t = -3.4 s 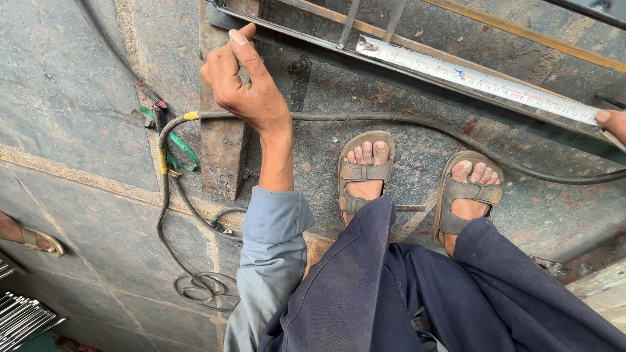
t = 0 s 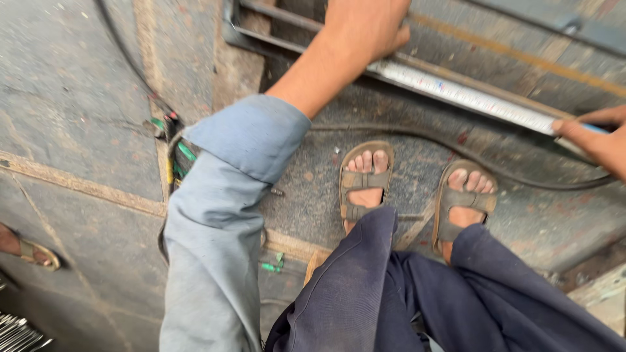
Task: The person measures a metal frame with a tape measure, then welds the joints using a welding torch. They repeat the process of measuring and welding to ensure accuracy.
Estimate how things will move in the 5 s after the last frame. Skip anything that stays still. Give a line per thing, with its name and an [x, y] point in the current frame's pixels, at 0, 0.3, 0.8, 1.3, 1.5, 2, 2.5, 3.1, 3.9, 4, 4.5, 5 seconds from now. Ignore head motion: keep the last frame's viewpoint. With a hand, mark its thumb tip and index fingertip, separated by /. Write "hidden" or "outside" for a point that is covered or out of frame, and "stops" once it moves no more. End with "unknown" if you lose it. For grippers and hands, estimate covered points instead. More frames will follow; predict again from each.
blue and white tape measure: [585, 135] [583, 146] [582, 145] [586, 145] [579, 147] [578, 147] [582, 148] [512, 227] [410, 271] stops
right hand: [557, 129]/[572, 133] [553, 134]/[578, 129] [547, 132]/[575, 126] [547, 130]/[571, 124] [542, 132]/[564, 124] [545, 129]/[567, 121] [550, 128]/[573, 120] [492, 187]/[499, 176] [556, 176]/[557, 176] outside outside [618, 179]/outside

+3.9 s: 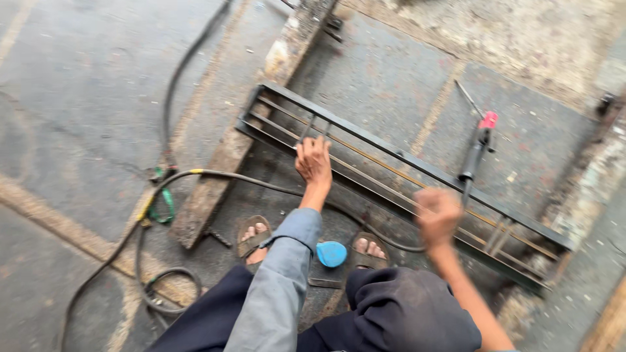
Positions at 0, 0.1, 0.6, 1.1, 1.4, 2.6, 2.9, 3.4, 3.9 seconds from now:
red and black welding torch with cable: [477, 149] [477, 149] [481, 138] [455, 155] [385, 171] [384, 161] stops
left hand: [329, 142]/[322, 140] [327, 137]/[322, 135] [327, 132]/[323, 133] [328, 129]/[322, 129] [328, 127]/[323, 128] [329, 127]/[325, 125] [328, 126]/[323, 126] [323, 131]/[322, 127] [324, 134]/[322, 132]
right hand: [420, 197]/[421, 199] [484, 172]/[483, 179] [510, 126]/[475, 147] [438, 180]/[467, 155] [394, 197]/[404, 158] [391, 189]/[399, 148] [390, 189]/[398, 148] stops

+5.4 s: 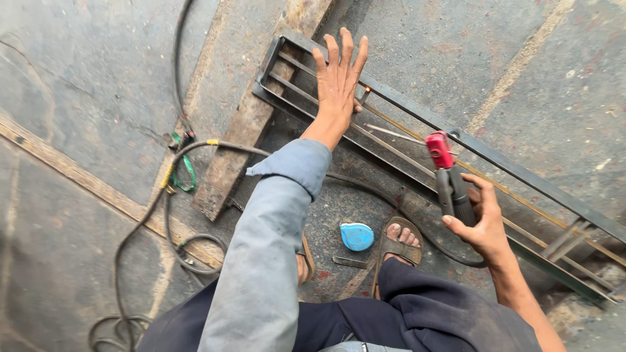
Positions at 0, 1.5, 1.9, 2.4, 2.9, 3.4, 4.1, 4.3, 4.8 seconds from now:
red and black welding torch with cable: [449, 183] [427, 165] [434, 163] [431, 167] [431, 163] [444, 159] [461, 170] [502, 189] [551, 325]
left hand: [352, 107]/[363, 36] [356, 112]/[370, 34] [357, 118]/[368, 35] [346, 86]/[367, 32] [332, 76]/[364, 37] [346, 104]/[361, 35] [349, 110]/[355, 30] [350, 106]/[352, 31] [280, 198]/[266, 208]
right hand: [444, 219]/[464, 176] [415, 214]/[431, 172] [421, 213]/[437, 171] [417, 214]/[431, 173] [419, 209]/[429, 171] [435, 197]/[437, 169] [463, 203]/[448, 179] [516, 224]/[479, 195] outside/[537, 317]

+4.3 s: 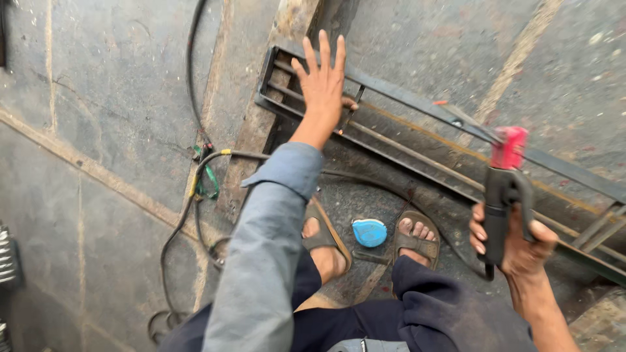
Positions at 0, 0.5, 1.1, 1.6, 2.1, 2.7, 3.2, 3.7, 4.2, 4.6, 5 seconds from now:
blue and white tape measure: [369, 233] [369, 233] [378, 256] [385, 276] [431, 198] [422, 227] [404, 212] [481, 311] [493, 333] [504, 321] [483, 297]
red and black welding torch with cable: [503, 193] [582, 337] [572, 268] [542, 148] [583, 173] [583, 173] [583, 173] [583, 173] [559, 157] [468, 140] [464, 132]
left hand: [352, 111]/[341, 38] [280, 214]/[271, 223] [345, 297]/[339, 277] [370, 304]/[388, 286] [456, 270]/[471, 245] [478, 308]/[492, 277] [443, 253]/[436, 228] [453, 270]/[451, 243] [432, 259]/[413, 256] [349, 214]/[356, 225] [344, 217]/[346, 207]
right hand: [534, 226]/[495, 193] outside/[580, 325] [565, 259]/[593, 254] [530, 155]/[581, 138] [493, 263]/[467, 253] [473, 299]/[471, 280] [416, 290]/[462, 262] outside/[509, 330] outside/[502, 341] outside/[496, 331] [461, 324]/[484, 309]

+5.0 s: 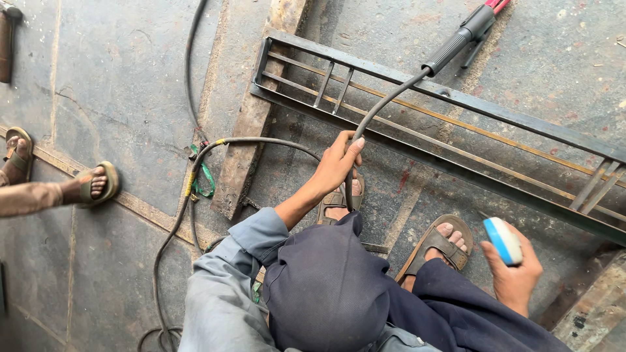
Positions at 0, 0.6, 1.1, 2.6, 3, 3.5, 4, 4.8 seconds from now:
blue and white tape measure: [503, 241] [487, 236] [487, 238] [497, 225] [493, 189] [475, 123] [460, 108] [456, 109]
red and black welding torch with cable: [464, 37] [464, 37] [463, 37] [502, 15] stops
left hand: [362, 140]/[362, 138] [353, 149]/[342, 137] [370, 167]/[356, 142] [504, 238]/[534, 203] [494, 200]/[514, 185] [486, 135]/[477, 127] [482, 115]/[470, 110] [478, 118]/[465, 111]
right hand: [484, 242]/[504, 228] [466, 241]/[488, 220] [466, 242]/[489, 221] [505, 246]/[511, 224] [593, 229]/[611, 231] outside outside [564, 223]/[564, 224]

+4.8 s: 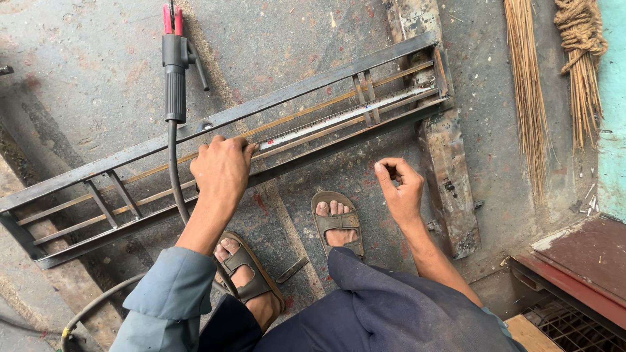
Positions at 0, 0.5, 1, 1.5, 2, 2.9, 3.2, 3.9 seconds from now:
blue and white tape measure: [233, 154] [236, 152] [237, 141] [237, 136] stops
left hand: [255, 147]/[242, 147] [258, 143]/[244, 147] [259, 133]/[245, 137] [260, 130]/[243, 134] [260, 131]/[243, 134] [261, 129]/[244, 133] [264, 129]/[248, 132] [266, 125]/[251, 129]
right hand: [377, 166]/[379, 164] [376, 168]/[379, 166] [385, 116]/[393, 112] [371, 111]/[383, 108] [375, 109]/[385, 114] stops

